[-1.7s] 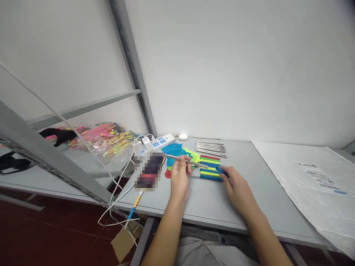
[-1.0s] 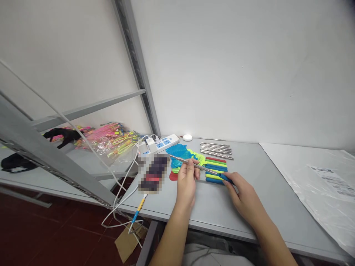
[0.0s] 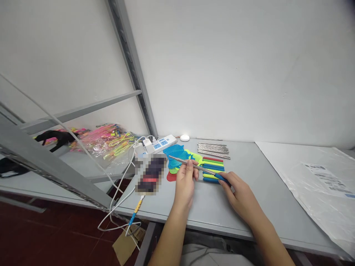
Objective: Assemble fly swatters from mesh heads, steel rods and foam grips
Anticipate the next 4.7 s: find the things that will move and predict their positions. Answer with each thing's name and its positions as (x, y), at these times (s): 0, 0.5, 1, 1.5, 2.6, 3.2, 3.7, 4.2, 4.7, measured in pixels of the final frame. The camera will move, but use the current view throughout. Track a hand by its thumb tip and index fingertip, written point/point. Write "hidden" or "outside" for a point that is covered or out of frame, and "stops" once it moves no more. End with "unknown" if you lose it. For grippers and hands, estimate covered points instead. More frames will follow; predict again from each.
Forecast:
telescopic steel rod: (194, 166) (198, 168) (205, 171) (204, 171) (203, 172) (217, 167) (215, 168) (214, 171) (216, 177)
blue foam grip: (225, 180) (225, 180) (225, 182) (223, 183) (223, 184) (234, 187) (235, 188) stops
blue mesh swatter head: (175, 153) (175, 153) (175, 153) (175, 153) (175, 153) (176, 151) (181, 165) (188, 169) (189, 169)
left hand: (190, 160)/(197, 164) (198, 162)/(204, 167) (202, 165)/(210, 165) (197, 164)/(205, 170) (206, 170)/(208, 170) (185, 153)/(184, 150) (192, 176)/(193, 169) (202, 173)/(201, 168) (194, 174)/(192, 166)
right hand: (222, 182)/(217, 177) (222, 182)/(217, 177) (222, 183)/(216, 178) (221, 184)/(215, 180) (218, 185)/(215, 181) (235, 186)/(230, 182) (234, 186)/(230, 183) (231, 187)/(228, 188) (234, 191)/(230, 187)

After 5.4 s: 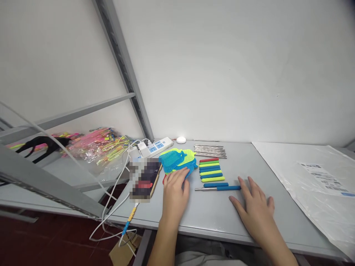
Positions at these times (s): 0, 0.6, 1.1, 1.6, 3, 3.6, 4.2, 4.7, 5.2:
telescopic steel rod: (206, 189) (206, 189) (210, 187) (208, 178) (226, 178) (228, 178) (227, 178) (230, 176) (225, 182)
blue foam grip: (229, 188) (229, 188) (230, 190) (225, 180) (248, 186) (249, 187) (247, 185) (250, 186) (248, 191)
blue mesh swatter head: (181, 171) (190, 173) (193, 173) (190, 169) (194, 169) (194, 169) (222, 181) (199, 171) (191, 174)
left hand: (185, 180)/(192, 171) (189, 181)/(200, 180) (191, 182)/(199, 180) (188, 179)/(196, 177) (189, 183)/(200, 180) (185, 171)/(173, 159) (216, 182)/(216, 175) (207, 179)/(203, 174) (199, 177)/(195, 171)
right hand: (234, 194)/(239, 179) (236, 196)/(237, 179) (235, 193)/(231, 188) (231, 179)/(228, 182) (249, 190)/(243, 188) (248, 189)/(242, 188) (246, 188)/(241, 187) (249, 190)/(244, 187) (247, 194)/(242, 191)

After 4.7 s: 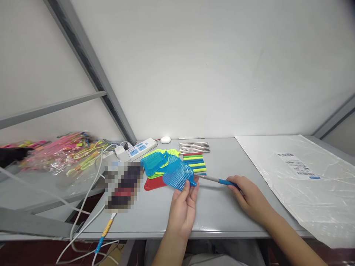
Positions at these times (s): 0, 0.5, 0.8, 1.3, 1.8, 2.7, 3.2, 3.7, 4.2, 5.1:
telescopic steel rod: (207, 177) (204, 184) (204, 183) (205, 182) (207, 184) (200, 185) (219, 170) (212, 170) (212, 168) (190, 156)
blue foam grip: (230, 184) (228, 189) (228, 187) (227, 187) (227, 188) (220, 195) (226, 187) (222, 184) (224, 185) (217, 188)
blue mesh swatter head: (179, 174) (171, 177) (170, 177) (172, 180) (173, 179) (165, 171) (204, 138) (188, 136) (189, 133) (152, 118)
left hand: (188, 181)/(185, 175) (180, 180)/(177, 173) (180, 179)/(182, 175) (185, 180)/(186, 178) (191, 181)/(192, 176) (183, 173)/(191, 172) (219, 155)/(226, 159) (201, 146)/(207, 157) (210, 157)/(218, 167) (186, 145)/(194, 154)
right hand: (230, 187)/(226, 185) (228, 191)/(224, 189) (228, 190)/(224, 188) (228, 190)/(223, 186) (229, 191)/(223, 187) (222, 197)/(215, 198) (225, 184)/(221, 191) (220, 184)/(225, 196) (222, 185)/(227, 198) (218, 191)/(226, 203)

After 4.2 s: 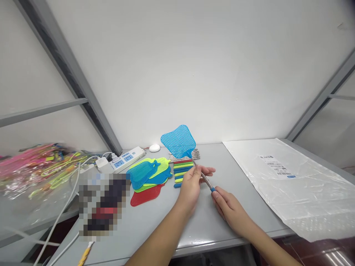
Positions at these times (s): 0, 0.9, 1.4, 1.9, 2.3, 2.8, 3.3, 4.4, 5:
telescopic steel rod: (203, 176) (180, 165) (198, 173) (183, 177) (196, 191) (192, 189) (183, 188) (170, 180) (156, 176)
blue foam grip: (215, 192) (209, 196) (225, 194) (243, 192) (252, 194) (268, 198) (265, 192) (269, 192) (266, 194)
blue mesh swatter head: (179, 141) (140, 128) (150, 155) (115, 163) (120, 190) (101, 181) (49, 182) (34, 155) (34, 140)
left hand: (200, 164)/(208, 174) (176, 154)/(184, 163) (208, 170)/(219, 175) (172, 171)/(183, 171) (192, 187)/(204, 188) (171, 182)/(183, 178) (150, 181)/(166, 185) (146, 172)/(162, 178) (180, 176)/(191, 183)
right hand: (213, 192)/(219, 206) (210, 199)/(218, 211) (221, 184)/(218, 183) (217, 189)/(219, 193) (209, 193)/(209, 193) (223, 193)/(224, 195) (227, 192)/(229, 194) (228, 189)/(230, 191) (222, 188)/(225, 193)

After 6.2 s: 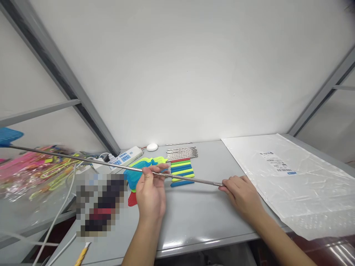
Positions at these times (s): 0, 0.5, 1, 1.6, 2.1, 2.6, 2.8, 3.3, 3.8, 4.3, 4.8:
telescopic steel rod: (133, 169) (132, 173) (140, 173) (153, 173) (153, 178) (160, 178) (163, 177) (167, 180) (169, 193) (186, 186) (207, 188)
blue foam grip: (252, 189) (232, 185) (230, 186) (234, 187) (231, 190) (233, 188) (236, 188) (239, 189) (238, 192) (233, 190) (225, 194)
blue mesh swatter head: (7, 137) outside outside (18, 158) (22, 166) (39, 167) (50, 166) (53, 179) (45, 204) (110, 182) (168, 180)
left hand: (147, 168)/(160, 173) (143, 172)/(157, 172) (165, 172)/(177, 176) (152, 171)/(160, 180) (177, 174)/(174, 191) (155, 170)/(165, 182) (118, 169)/(129, 177) (134, 174)/(142, 187) (83, 189)/(113, 184) (120, 183)/(131, 178) (178, 183)/(193, 182)
right hand: (222, 186)/(225, 190) (225, 186)/(228, 188) (227, 186)/(229, 191) (226, 186)/(229, 189) (226, 187)/(228, 191) (227, 187)/(229, 190) (229, 188)/(231, 189) (229, 187)/(234, 190) (228, 191)/(235, 193) (226, 191)/(233, 194) (214, 194)/(224, 199)

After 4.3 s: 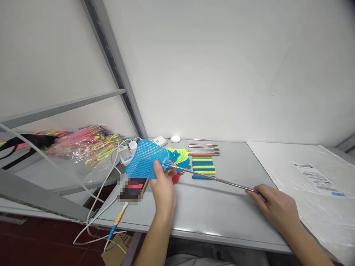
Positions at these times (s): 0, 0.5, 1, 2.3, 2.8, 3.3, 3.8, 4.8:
telescopic steel rod: (211, 178) (230, 186) (207, 177) (241, 165) (243, 165) (247, 163) hidden hidden
blue foam grip: (260, 194) (250, 195) (232, 196) (245, 199) (247, 175) (249, 173) (252, 179) (258, 192)
blue mesh swatter head: (147, 160) (192, 169) (168, 151) (236, 142) (237, 150) (241, 149) stops
left hand: (156, 162)/(163, 160) (206, 173)/(218, 176) (182, 156)/(189, 158) (244, 170)/(248, 180) (243, 184)/(246, 183) (238, 184)/(241, 186) (203, 181)/(206, 177) (201, 167)/(203, 161)
right hand: (252, 193)/(258, 198) (239, 193)/(247, 200) (231, 196)/(235, 205) (242, 180)/(242, 194) (248, 173)/(248, 172) (252, 172)/(251, 169) (226, 158)/(225, 159) unknown

